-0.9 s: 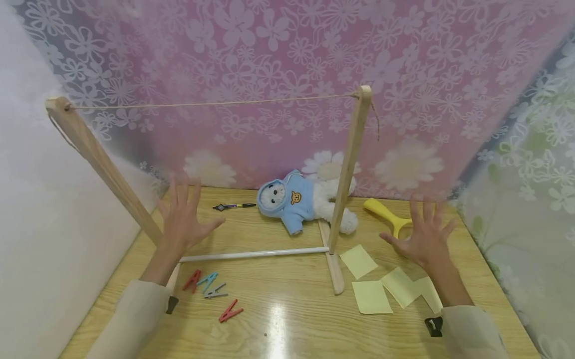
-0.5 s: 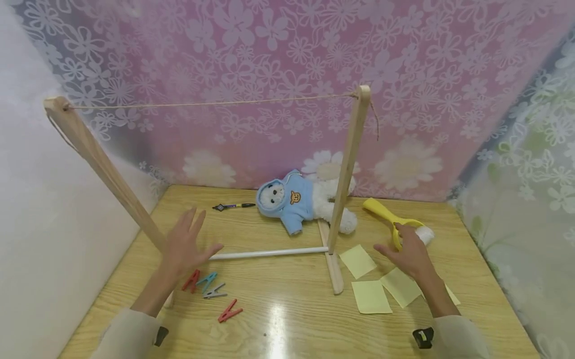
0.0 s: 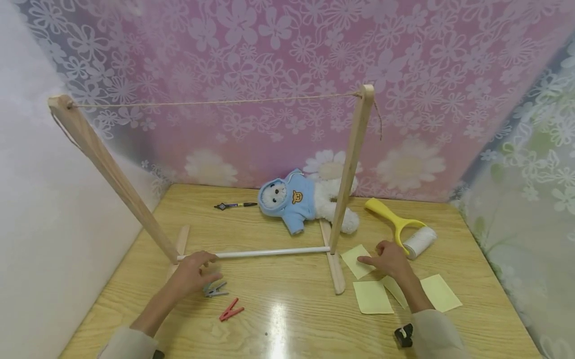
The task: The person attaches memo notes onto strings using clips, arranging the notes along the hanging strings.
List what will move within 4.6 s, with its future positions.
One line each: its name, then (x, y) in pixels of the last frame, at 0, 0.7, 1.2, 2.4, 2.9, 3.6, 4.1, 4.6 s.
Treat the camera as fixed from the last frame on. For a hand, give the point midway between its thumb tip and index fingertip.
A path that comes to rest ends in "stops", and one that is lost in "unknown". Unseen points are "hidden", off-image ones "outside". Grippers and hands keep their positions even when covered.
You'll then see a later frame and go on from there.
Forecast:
gray clothespin: (216, 291) (219, 288) (220, 286) (204, 244) (180, 204) (76, 106) (74, 87) (82, 96)
yellow memo note: (358, 261) (358, 261) (356, 260) (325, 275) (268, 245) (191, 179) (140, 152) (127, 140)
left hand: (227, 266) (232, 291) (232, 288) (214, 245) (187, 205) (73, 103) (66, 72) (77, 87)
right hand: (373, 254) (374, 263) (369, 260) (349, 280) (287, 253) (214, 191) (167, 165) (154, 157)

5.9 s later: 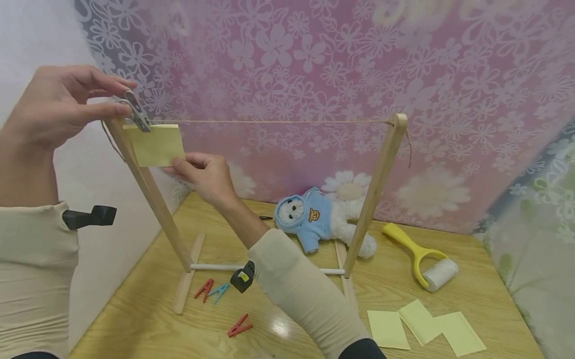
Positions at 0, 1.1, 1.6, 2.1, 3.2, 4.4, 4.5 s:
red clothespin: (240, 326) (240, 326) (240, 326) (240, 326) (240, 326) (247, 317) (248, 317)
yellow memo note: (156, 145) (153, 147) (156, 149) (176, 156) stops
left hand: (134, 104) (138, 100) (141, 102) (123, 113) (259, 302) (261, 323) (261, 323)
right hand: (179, 162) (178, 167) (197, 179) (274, 227) (389, 309) (387, 322) (387, 322)

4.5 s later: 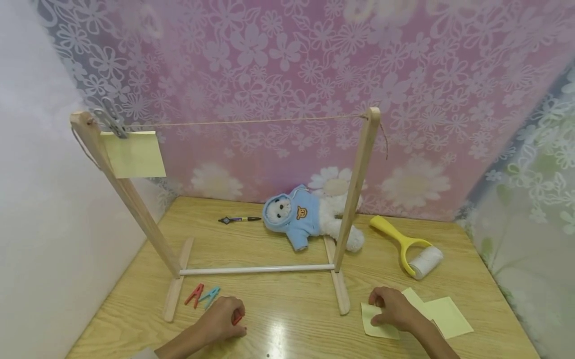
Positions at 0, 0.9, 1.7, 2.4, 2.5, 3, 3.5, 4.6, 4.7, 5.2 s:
red clothespin: (237, 318) (241, 293) (220, 206) (186, 118) (180, 111) (174, 104) (178, 114) (181, 121) stops
yellow memo note: (377, 321) (363, 294) (299, 230) (242, 189) (234, 184) (208, 164) (196, 157) (189, 153) stops
left hand: (252, 324) (254, 284) (227, 201) (188, 111) (180, 100) (171, 92) (177, 103) (183, 113) stops
right hand: (376, 313) (373, 292) (310, 241) (253, 202) (246, 196) (221, 177) (209, 172) (203, 168) (203, 167) (206, 172)

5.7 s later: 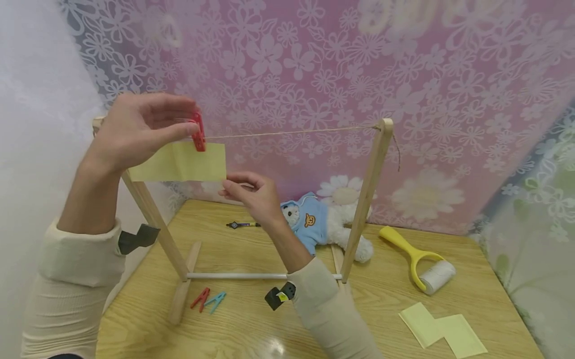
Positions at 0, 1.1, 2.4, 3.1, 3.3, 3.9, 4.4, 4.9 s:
blue clothespin: (217, 301) (217, 301) (220, 298) (225, 300) (227, 300) (231, 302) (229, 304) (235, 292)
left hand: (202, 119) (245, 248) (230, 303) (234, 305) (235, 304) (239, 306) (231, 309) (239, 294)
right hand: (233, 182) (361, 275) (417, 312) (412, 307) (410, 307) (412, 315) (415, 315) (422, 310)

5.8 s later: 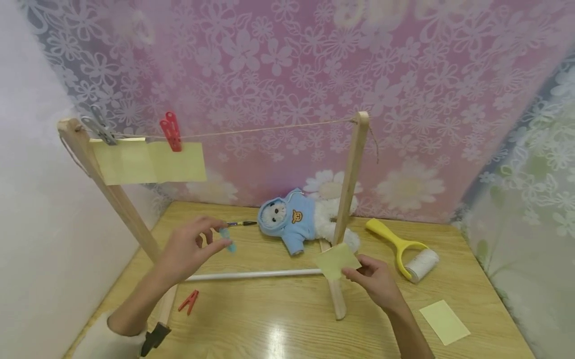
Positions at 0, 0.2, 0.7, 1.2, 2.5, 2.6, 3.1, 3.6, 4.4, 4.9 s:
blue clothespin: (227, 239) (233, 229) (239, 166) (235, 129) (229, 134) stops
yellow memo note: (338, 261) (320, 249) (286, 215) (255, 190) (236, 161) stops
left hand: (237, 236) (243, 223) (242, 165) (234, 119) (235, 121) (236, 123) (241, 126) (243, 124) (234, 118) (255, 237)
right hand: (351, 269) (336, 255) (299, 227) (268, 203) (246, 176) (246, 176) (243, 176) (242, 177) (262, 189) (321, 246)

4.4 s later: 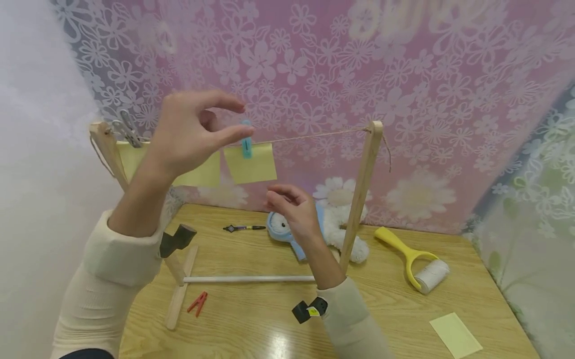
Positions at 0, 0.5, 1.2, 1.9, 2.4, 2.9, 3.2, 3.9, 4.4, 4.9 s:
red clothespin: (199, 303) (199, 303) (199, 303) (204, 300) (215, 294) (220, 282) (229, 274) (248, 252) (267, 226) (304, 197)
yellow memo note: (456, 335) (456, 335) (456, 335) (453, 327) (454, 328) (452, 329) (444, 321) (399, 291) (358, 251) (340, 220)
left hand: (255, 125) (269, 239) (222, 291) (209, 312) (217, 305) (226, 289) (231, 280) (245, 255) (261, 228) (288, 196)
right hand: (276, 193) (332, 250) (412, 296) (459, 326) (460, 328) (455, 327) (444, 321) (396, 286) (356, 264) (333, 235)

